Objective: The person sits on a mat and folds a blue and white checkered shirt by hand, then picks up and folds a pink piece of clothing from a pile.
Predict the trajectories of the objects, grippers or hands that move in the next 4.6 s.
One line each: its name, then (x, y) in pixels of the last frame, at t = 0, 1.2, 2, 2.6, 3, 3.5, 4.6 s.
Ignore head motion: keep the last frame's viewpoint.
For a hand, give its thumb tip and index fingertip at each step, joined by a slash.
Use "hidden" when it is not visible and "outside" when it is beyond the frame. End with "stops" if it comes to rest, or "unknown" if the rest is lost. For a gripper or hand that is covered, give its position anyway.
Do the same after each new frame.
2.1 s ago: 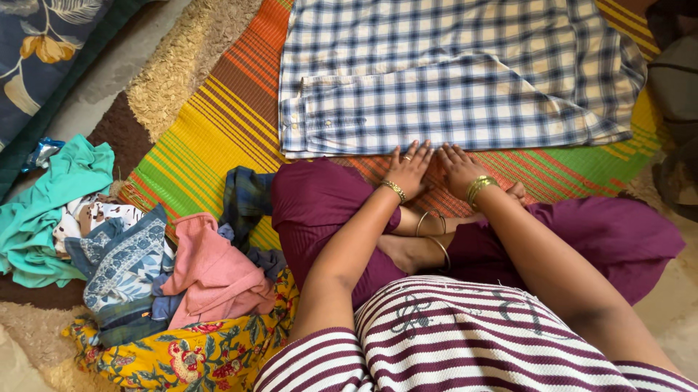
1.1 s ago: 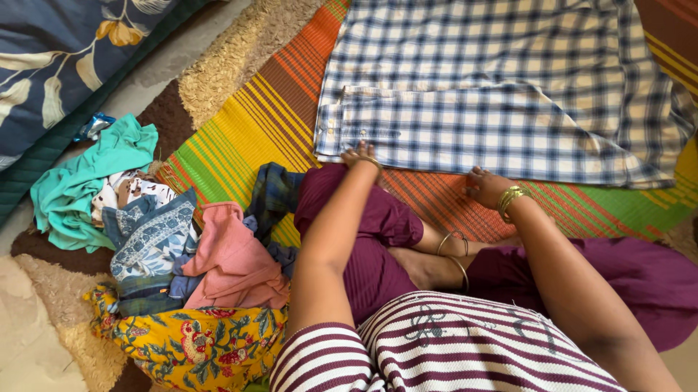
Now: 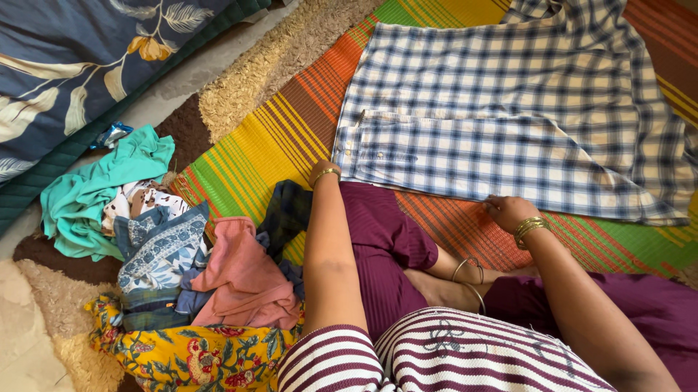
blue and white checkered shirt: (518, 114) (528, 121) (530, 125) (529, 122) (530, 121) (531, 121) (520, 121)
left hand: (335, 170)/(330, 172) (339, 168)/(325, 165) (344, 165)/(340, 166) (339, 169)/(333, 162) (338, 172)/(332, 163) (342, 172)/(334, 165) (345, 160)/(332, 145)
right hand: (485, 205)/(487, 202) (496, 201)/(500, 199) (685, 217)/(681, 223) (661, 208)/(656, 213) (665, 214)/(659, 216) (662, 217)/(683, 227) (581, 204)/(585, 222)

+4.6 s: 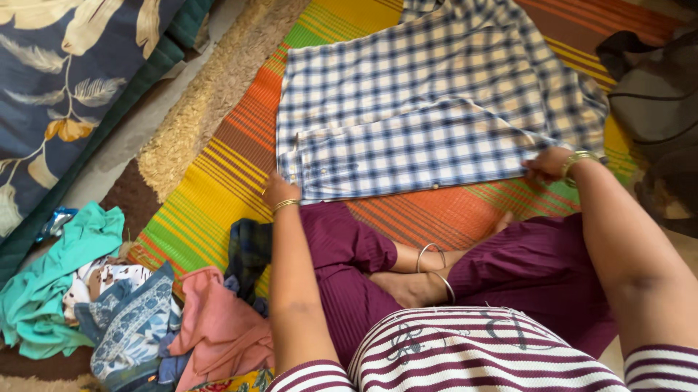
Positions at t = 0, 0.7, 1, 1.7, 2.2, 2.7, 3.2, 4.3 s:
left hand: (293, 183)/(276, 172) (413, 216)/(416, 185) (411, 208)/(411, 187) (423, 187)/(419, 186) (432, 188)/(416, 188) (426, 189)/(412, 187) (400, 188)/(391, 187) (322, 183)/(311, 181)
right hand: (515, 165)/(524, 181) (431, 193)/(428, 189) (433, 189)/(429, 186) (435, 185)/(434, 183) (437, 188)/(442, 187) stops

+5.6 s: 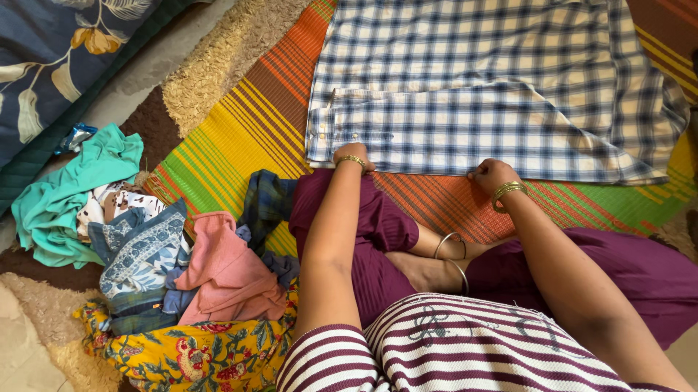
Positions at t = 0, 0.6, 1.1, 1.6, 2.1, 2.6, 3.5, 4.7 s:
left hand: (374, 169)/(362, 161) (357, 167)/(339, 158) (347, 163)/(326, 157) (339, 163)/(326, 163) (341, 157)/(327, 152) (365, 162)/(329, 150) (366, 160)/(328, 151) (377, 155)/(359, 143)
right hand: (469, 177)/(479, 177) (471, 175)/(479, 176) (469, 177)/(481, 177) (473, 176)/(480, 176) (487, 169)/(489, 169) (496, 172)/(504, 172) (492, 176)/(498, 173) (522, 179)/(528, 185)

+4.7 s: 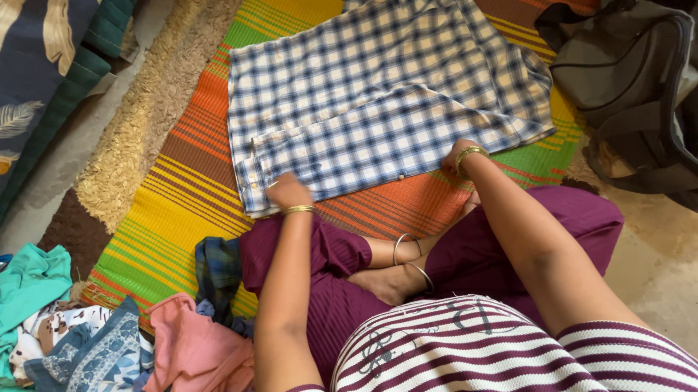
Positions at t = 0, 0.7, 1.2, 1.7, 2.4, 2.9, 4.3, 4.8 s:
left hand: (311, 188)/(290, 182) (415, 205)/(410, 179) (415, 204)/(408, 178) (414, 204)/(408, 178) (415, 204)/(409, 178) (416, 204)/(411, 178) (407, 192)/(375, 165) (381, 174)/(349, 161)
right hand: (446, 167)/(452, 170) (444, 166)/(451, 167) (467, 155)/(474, 156) (486, 148)/(498, 142) (506, 134)/(521, 132) (468, 123)/(479, 114) (405, 176)/(405, 173) (406, 176)/(406, 173)

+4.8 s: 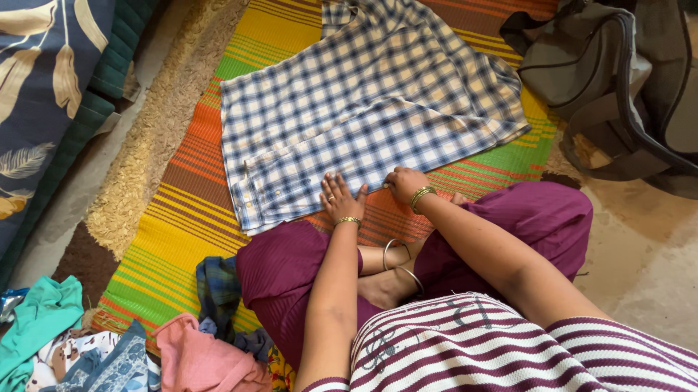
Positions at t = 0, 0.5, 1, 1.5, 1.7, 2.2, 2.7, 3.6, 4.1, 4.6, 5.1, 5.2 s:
left hand: (365, 185)/(336, 174) (339, 180)/(304, 171) (350, 186)/(311, 175) (346, 185)/(310, 176) (346, 185)/(311, 176) (346, 184)/(311, 175) (346, 183)/(310, 174) (344, 186)/(308, 174) (338, 198)/(305, 184) (352, 220)/(317, 201) (364, 231)/(341, 209) (365, 232)/(343, 211)
right hand: (389, 185)/(389, 183) (389, 184)/(390, 184) (361, 194)/(348, 178) (341, 178)/(343, 154) (358, 157)/(364, 134) (424, 130)/(439, 109) (461, 117)/(483, 96) (505, 101)/(538, 103) (425, 155)/(448, 130) (405, 189)/(410, 172) (408, 190)/(413, 181) (410, 189)/(414, 181)

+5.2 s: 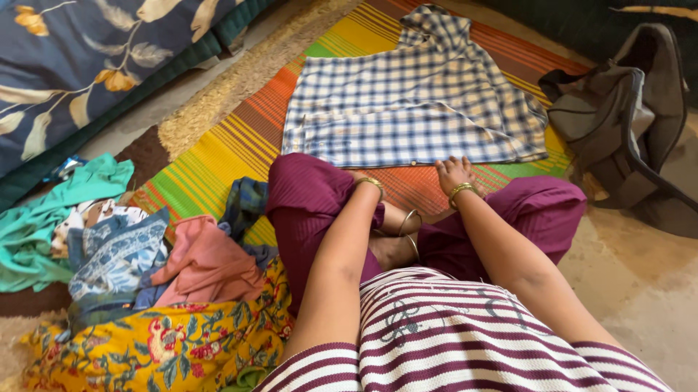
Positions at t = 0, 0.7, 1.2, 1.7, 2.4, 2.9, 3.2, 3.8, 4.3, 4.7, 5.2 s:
blue and white checkered shirt: (417, 105) (417, 105) (417, 105) (417, 105) (417, 105) (406, 103) (407, 107) (424, 113) (423, 116) (418, 128) (424, 136)
left hand: (389, 184)/(375, 164) (397, 170)/(377, 166) (390, 171)/(376, 169) (381, 131)/(374, 138) (318, 76)/(302, 70) (305, 54)/(284, 43) (296, 63)/(292, 58) (323, 133)/(321, 127) (321, 137)/(319, 133) stops
right hand: (438, 163)/(442, 163) (417, 148)/(416, 150) (378, 156)/(386, 146) (409, 111)/(423, 98) (406, 109)/(419, 96) (407, 109)/(419, 96) (406, 111)/(419, 95) (411, 110)/(424, 96) (388, 64)/(398, 59) (411, 46)/(422, 43) (453, 14)/(465, 7)

